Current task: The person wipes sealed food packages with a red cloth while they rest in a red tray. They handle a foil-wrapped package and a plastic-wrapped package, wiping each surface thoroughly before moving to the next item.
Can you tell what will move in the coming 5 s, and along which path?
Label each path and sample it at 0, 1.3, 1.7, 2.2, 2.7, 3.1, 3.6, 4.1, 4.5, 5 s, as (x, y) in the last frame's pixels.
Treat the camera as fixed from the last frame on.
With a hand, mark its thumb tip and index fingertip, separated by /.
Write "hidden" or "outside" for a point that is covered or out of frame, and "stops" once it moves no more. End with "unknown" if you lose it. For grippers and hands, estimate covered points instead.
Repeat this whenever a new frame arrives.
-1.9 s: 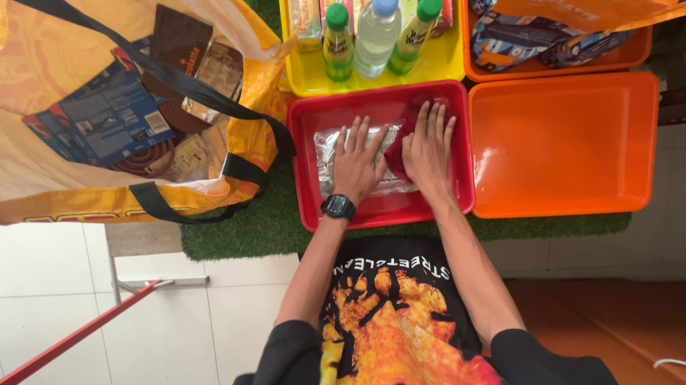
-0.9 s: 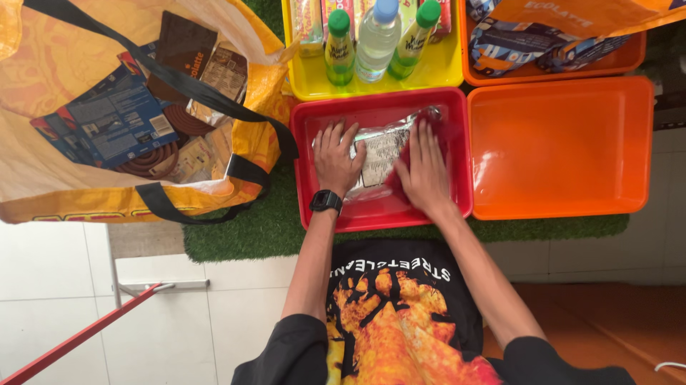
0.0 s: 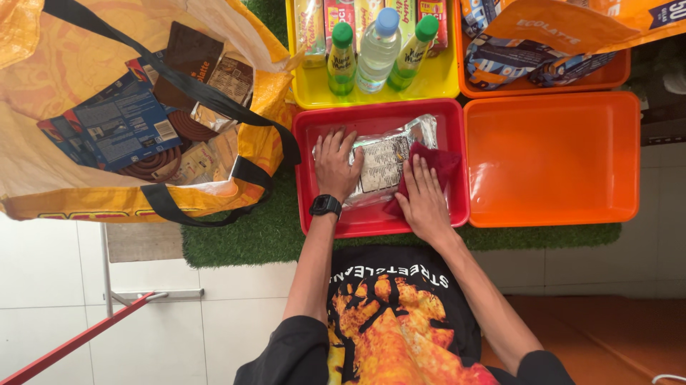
red cloth: (429, 174) (382, 167) (404, 173) (353, 187) (427, 171) (343, 168) (430, 176) (350, 170) (424, 166) (355, 171)
large silver foil pouch with printed label: (378, 163) (374, 163) (381, 179) (386, 182) (377, 175) (390, 180) (386, 178) (391, 181) (385, 177) (393, 183)
left hand: (360, 149)/(352, 133) (345, 159)/(323, 138) (347, 175)/(314, 151) (324, 168)/(315, 150) (325, 167)/(323, 159) (314, 166)/(322, 151) (330, 174)/(327, 156) (328, 171)/(330, 166) (331, 170)/(334, 174) (328, 172)/(332, 159)
right hand: (397, 193)/(409, 160) (364, 153)/(370, 126) (381, 189)/(386, 160) (333, 183)/(339, 152) (404, 176)/(417, 146) (323, 193)/(319, 162) (411, 175)/(427, 148) (330, 196)/(330, 164) (397, 171)/(412, 144) (335, 195)/(332, 167)

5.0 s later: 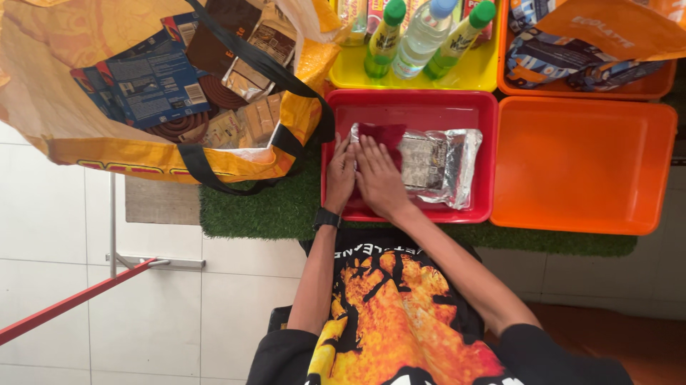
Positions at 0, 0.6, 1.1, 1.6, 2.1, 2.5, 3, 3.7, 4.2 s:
red cloth: (381, 150) (459, 158) (390, 163) (456, 171) (420, 162) (378, 159) (426, 157) (448, 157) (361, 148)
right hand: (357, 172)/(358, 143) (432, 161)/(452, 136) (364, 171)/(368, 139) (443, 191)/(477, 142) (401, 202)/(417, 147) (375, 191)/(379, 143) (405, 183)/(420, 136) (427, 189)/(457, 141) (357, 190)/(361, 143)

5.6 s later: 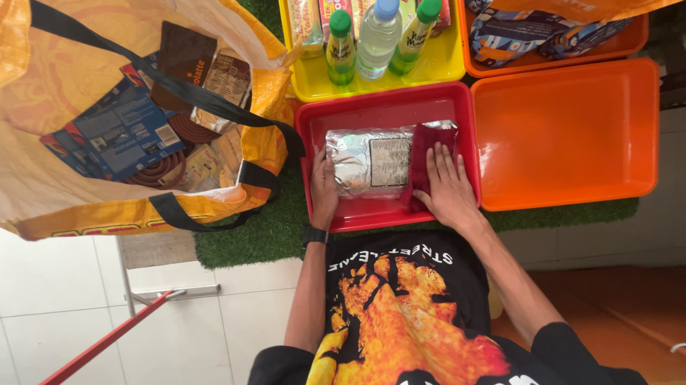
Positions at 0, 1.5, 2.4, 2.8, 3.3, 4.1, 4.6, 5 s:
red cloth: (431, 158) (338, 157) (338, 155) (426, 150) (340, 155) (393, 161) (380, 163) (404, 159)
right hand: (413, 192)/(431, 148) (340, 193)/(335, 151) (339, 196)/(335, 148) (408, 184)/(430, 138) (339, 191)/(339, 148) (379, 193)/(390, 149) (368, 195)/(374, 151) (388, 192)/(401, 149)

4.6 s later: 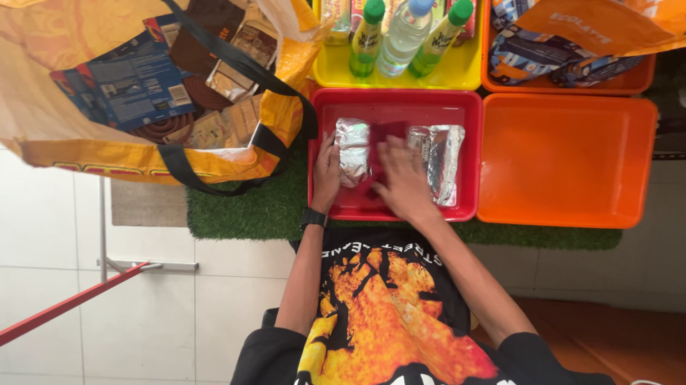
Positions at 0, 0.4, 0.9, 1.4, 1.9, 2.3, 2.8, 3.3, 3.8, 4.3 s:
red cloth: (388, 155) (411, 155) (378, 156) (393, 151) (396, 154) (432, 162) (432, 198) (428, 198) (431, 197) (441, 193)
left hand: (337, 146)/(345, 139) (335, 148)/(337, 133) (331, 150)/(343, 149) (332, 148)/(337, 136) (334, 150)/(343, 142) (338, 151)/(345, 146) (345, 151)/(348, 144) (345, 150)/(349, 144) (346, 147)/(345, 139) (351, 140)/(345, 126)
right hand: (371, 185)/(384, 142) (389, 185)/(410, 145) (364, 185)/(377, 148) (371, 180)/(390, 146) (378, 181)/(395, 146) (423, 178)/(436, 156) (429, 184)/(453, 177) (429, 182)/(457, 176) (429, 177)/(443, 178) (439, 175)/(450, 172)

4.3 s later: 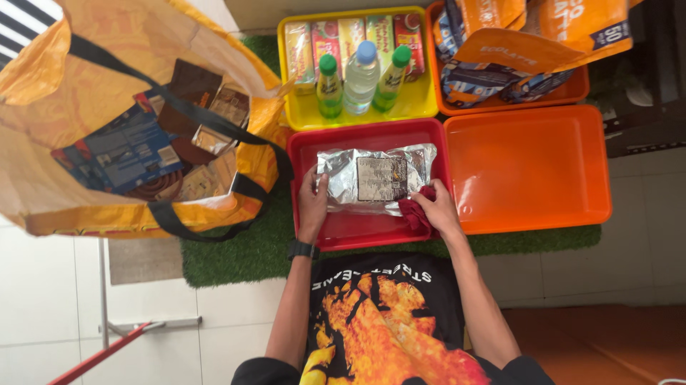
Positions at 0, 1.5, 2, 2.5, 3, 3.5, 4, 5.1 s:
red cloth: (418, 211) outside outside (545, 166) (555, 155) (518, 158) (457, 149) (328, 224)
large silver foil pouch with printed label: (376, 179) (595, 128) (600, 134) (584, 138) (595, 130) (591, 159) stops
left hand: (325, 176)/(318, 165) (514, 131)/(512, 122) outside outside outside (612, 91)/(608, 65) (464, 132)/(467, 122) (314, 217)/(311, 208)
right hand: (413, 194)/(423, 189) outside outside (569, 147)/(584, 153) (575, 142)/(600, 153) (541, 141)/(556, 149) (486, 120)/(492, 116) (326, 206)/(323, 204)

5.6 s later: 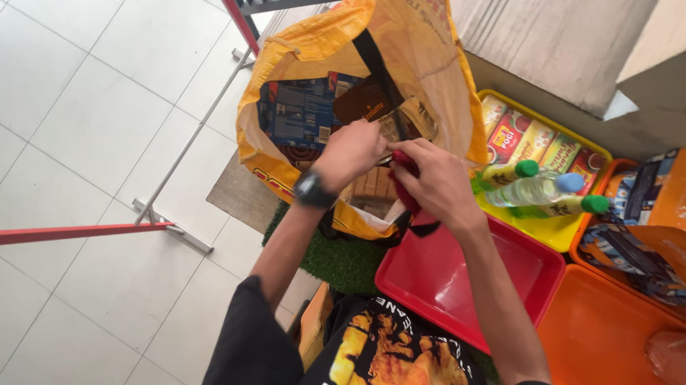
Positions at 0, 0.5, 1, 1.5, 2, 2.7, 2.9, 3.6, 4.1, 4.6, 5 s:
red cloth: (405, 182) (414, 173) (423, 183) (467, 227) (492, 309) (469, 313) (456, 324) (503, 290) (480, 263) (471, 259) (491, 254)
small plastic pouch of dark seeds: (405, 123) (405, 123) (360, 133) (439, 196) (496, 259) (469, 261) (461, 266) (478, 256) (478, 254) (464, 258) (461, 258)
large yellow tote bag with black straps: (359, 118) (350, 111) (350, 106) (368, 125) stops
left hand: (380, 139)/(371, 145) (376, 165)/(361, 128) (352, 158)/(336, 144) (418, 203)/(419, 209) (473, 277)/(462, 245) (443, 254)/(442, 255) (442, 260)/(434, 255) (444, 258)/(463, 229) (458, 284)/(466, 234) (422, 246)/(415, 244) (423, 246)/(417, 241)
right hand: (394, 166)/(391, 143) (409, 166)/(413, 134) (417, 169)/(418, 140) (460, 205)/(460, 183) (495, 269)/(491, 252) (471, 279)/(469, 258) (448, 288)/(450, 266) (488, 273)/(534, 276) (469, 278)/(482, 258) (464, 274)/(465, 255) (467, 261)/(480, 242)

